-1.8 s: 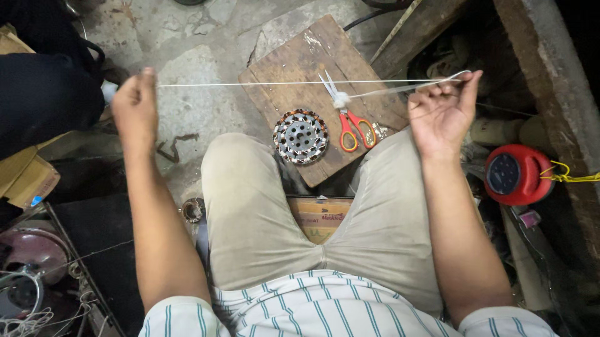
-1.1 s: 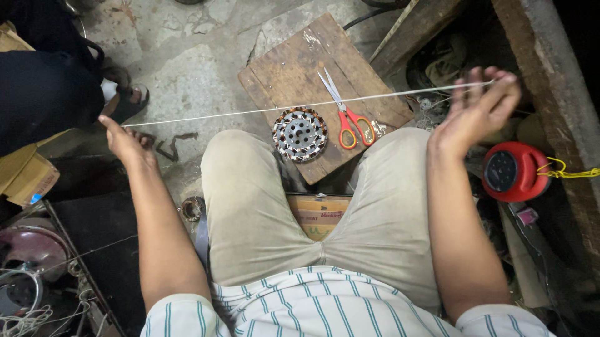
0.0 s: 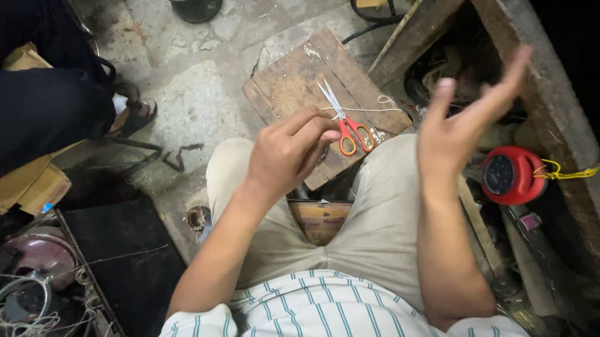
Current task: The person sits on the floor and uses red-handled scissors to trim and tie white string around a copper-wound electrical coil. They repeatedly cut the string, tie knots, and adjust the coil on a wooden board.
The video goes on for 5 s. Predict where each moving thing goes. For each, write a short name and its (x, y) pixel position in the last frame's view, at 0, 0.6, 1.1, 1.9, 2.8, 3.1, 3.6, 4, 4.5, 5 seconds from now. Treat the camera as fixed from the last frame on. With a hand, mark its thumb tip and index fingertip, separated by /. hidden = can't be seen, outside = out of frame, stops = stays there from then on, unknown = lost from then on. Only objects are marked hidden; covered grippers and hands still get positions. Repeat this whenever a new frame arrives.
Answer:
white string: (354, 110) (345, 104) (346, 103) (343, 103) (330, 115) (330, 114) (328, 114) (325, 117) (334, 116) (336, 118)
left hand: (338, 135)/(331, 130) (322, 110)/(337, 92) (325, 113)/(336, 91) (321, 110)/(334, 98) (312, 115)/(320, 115) (315, 117)/(322, 119) (321, 118)/(324, 121) (321, 120)/(323, 122) (337, 121)/(339, 120) (338, 123)/(337, 119)
right hand: (431, 85)/(477, 57) (349, 109)/(347, 114) (355, 102)/(362, 111) (351, 104)/(351, 91) (335, 118)/(335, 115) (335, 118)/(336, 114) (333, 118)/(332, 113) (329, 119)/(328, 111) (340, 122)/(338, 114) (343, 120)/(340, 113)

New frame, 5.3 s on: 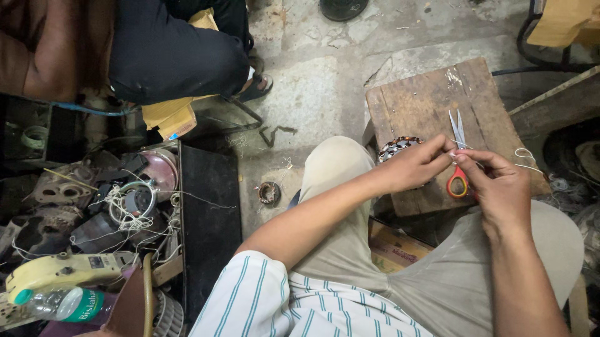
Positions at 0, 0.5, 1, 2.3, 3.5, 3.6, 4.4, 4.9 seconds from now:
white string: (453, 154) (451, 158) (457, 164) (463, 162) (455, 155) (455, 154) (452, 154) (448, 157)
left hand: (454, 159)/(453, 155) (452, 161)/(451, 157) (451, 168)/(442, 163) (458, 168)/(456, 161) (448, 160)/(443, 157) (448, 160)/(446, 155) (446, 150)/(442, 148) (445, 152)/(437, 150)
right hand: (459, 158)/(459, 150) (457, 160)/(456, 154) (467, 152)/(464, 151) (479, 150)/(470, 152) (467, 152)/(468, 149) (466, 152)/(469, 149) (458, 157)/(460, 148) (456, 159)/(457, 154)

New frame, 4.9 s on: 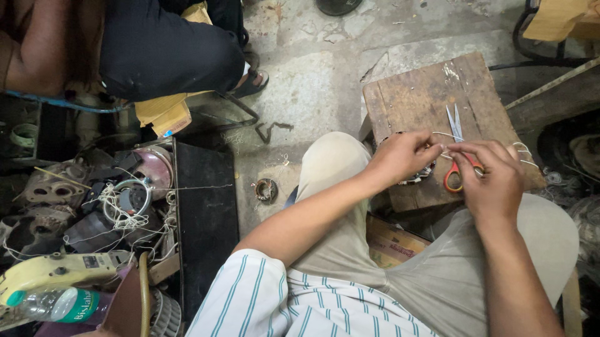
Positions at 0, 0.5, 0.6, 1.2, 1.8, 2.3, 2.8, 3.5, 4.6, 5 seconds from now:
white string: (445, 154) (447, 158) (449, 156) (447, 151) (445, 148) (452, 150) (457, 148) (459, 149) (456, 145) (453, 142)
left hand: (442, 149)/(434, 147) (445, 160)/(447, 166) (445, 157)/(448, 167) (439, 148)/(442, 158) (441, 152)/(436, 148) (449, 147)/(446, 142) (448, 145)/(446, 140) (445, 149)/(454, 138) (445, 139)/(451, 140) (443, 134)/(448, 139)
right hand: (453, 155)/(454, 150) (452, 157)/(449, 151) (455, 156)/(452, 150) (453, 155)/(450, 147) (452, 156)/(449, 149) (453, 155)/(459, 146) (456, 152)/(467, 146) (466, 147)/(483, 139) (459, 148)/(475, 143) (460, 147)/(474, 140)

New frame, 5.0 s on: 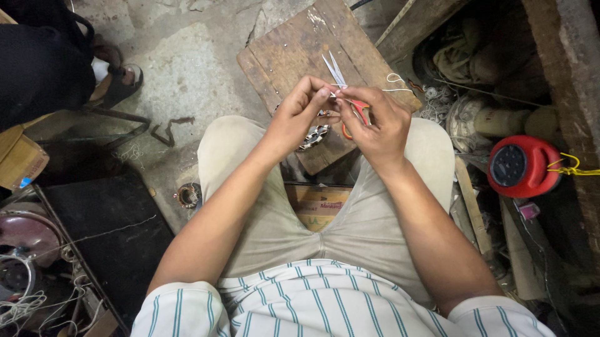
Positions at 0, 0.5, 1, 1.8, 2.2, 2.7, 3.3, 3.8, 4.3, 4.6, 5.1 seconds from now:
white string: (335, 95) (328, 102) (323, 107) (333, 96) (334, 99) (331, 105) (330, 106) (334, 102) (336, 105) (336, 101) (335, 95)
left hand: (325, 90)/(333, 92) (312, 83)/(319, 89) (317, 90)/(320, 94) (326, 101)/(327, 98) (327, 101)/(332, 99) (328, 102)/(326, 96) (328, 99)/(322, 91) (330, 100)/(328, 91) (336, 109)/(329, 91) (331, 105)/(327, 93) (326, 99)/(321, 88)
right hand: (341, 100)/(348, 89) (337, 109)/(341, 97) (327, 119)/(331, 100) (340, 101)/(341, 93) (340, 101)/(339, 92) (335, 107)/(334, 102) (336, 102)/(332, 104) (341, 99)/(339, 102) (342, 99)/(340, 103) (341, 99)/(339, 103) (338, 100)/(335, 89)

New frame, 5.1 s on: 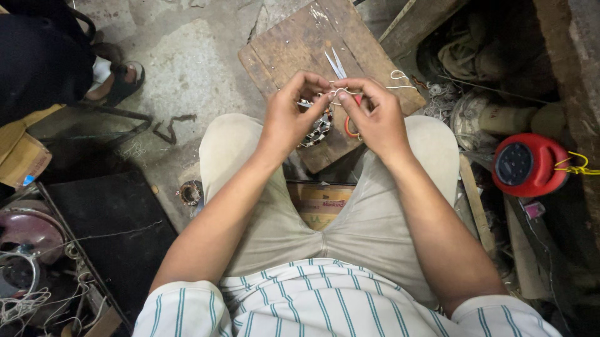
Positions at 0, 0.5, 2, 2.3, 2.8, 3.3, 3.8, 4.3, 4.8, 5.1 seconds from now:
white string: (337, 92) (337, 95) (338, 94) (333, 92) (327, 104) (340, 89) (336, 95) (331, 100) (338, 111) (337, 112)
left hand: (328, 96)/(323, 85) (331, 99)/(323, 89) (333, 93)/(332, 90) (323, 89)/(321, 89) (321, 91)/(319, 94) (319, 86)/(325, 89) (324, 95)/(331, 87) (317, 87)/(321, 83) (309, 79)/(310, 73) (312, 78)/(311, 72)
right hand: (340, 97)/(337, 86) (338, 100)/(342, 93) (342, 101)/(346, 91) (342, 102)/(344, 93) (333, 117)/(334, 113) (347, 93)/(349, 90) (337, 102)/(342, 95) (327, 115)/(331, 94) (344, 139)/(352, 133) (357, 130)/(370, 110)

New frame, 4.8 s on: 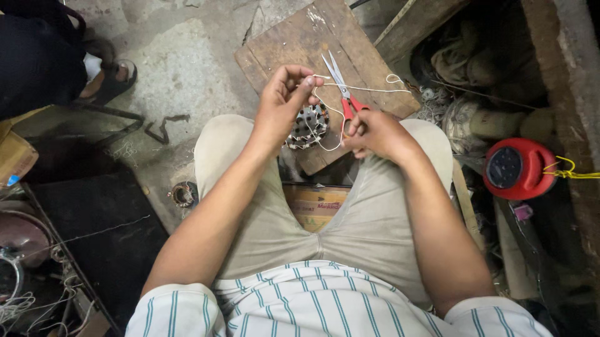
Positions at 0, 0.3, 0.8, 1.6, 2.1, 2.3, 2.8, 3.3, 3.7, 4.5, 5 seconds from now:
white string: (337, 112) (337, 112) (339, 115) (329, 112) (323, 127) (324, 125) (321, 126) (326, 118) (320, 127) (334, 121) (320, 127)
red-handled scissors: (346, 95) (347, 96) (357, 103) (341, 110) (332, 96) (333, 95) (328, 98) (326, 95) (325, 101) (366, 89) (331, 97)
right hand: (344, 139)/(351, 134) (356, 131)/(369, 111) (375, 129)/(376, 111) (331, 143)/(353, 94) (322, 141)/(345, 87) (325, 137)/(346, 86) (327, 137)/(344, 87) (337, 132)/(345, 89) (338, 135)/(339, 93) (378, 98)/(357, 83) (332, 135)/(344, 83)

